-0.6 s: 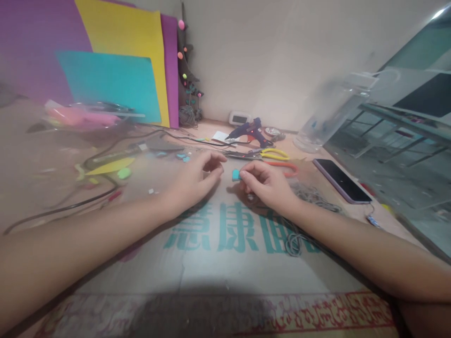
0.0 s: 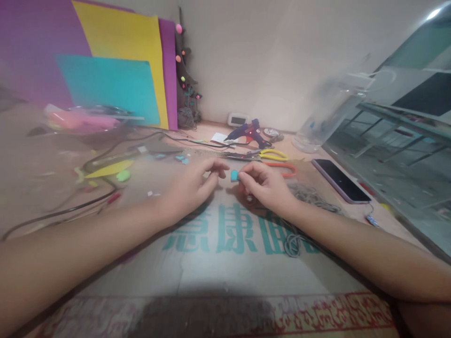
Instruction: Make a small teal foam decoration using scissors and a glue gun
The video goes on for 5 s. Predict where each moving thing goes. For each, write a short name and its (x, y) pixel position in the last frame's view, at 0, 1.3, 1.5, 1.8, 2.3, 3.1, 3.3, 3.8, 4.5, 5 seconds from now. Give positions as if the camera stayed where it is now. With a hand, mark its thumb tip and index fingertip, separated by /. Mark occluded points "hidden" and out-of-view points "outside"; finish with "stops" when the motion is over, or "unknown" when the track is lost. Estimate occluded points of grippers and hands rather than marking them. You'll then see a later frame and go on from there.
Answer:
left hand: (215, 174)/(227, 171) (227, 184)/(225, 185) (221, 184)/(223, 178) (233, 187)/(227, 181) (226, 184)/(226, 187) (226, 180)/(223, 186) (226, 179)/(223, 187) (224, 182)/(221, 190) (223, 187)/(219, 193) (218, 163)/(223, 174)
right hand: (237, 174)/(241, 181) (236, 176)/(240, 182) (236, 174)/(241, 181) (237, 175)/(241, 182) (235, 176)/(240, 183) (240, 174)/(235, 173) (238, 176)/(234, 172) (235, 183)/(232, 173) (236, 178)/(232, 180) (238, 177)/(239, 184)

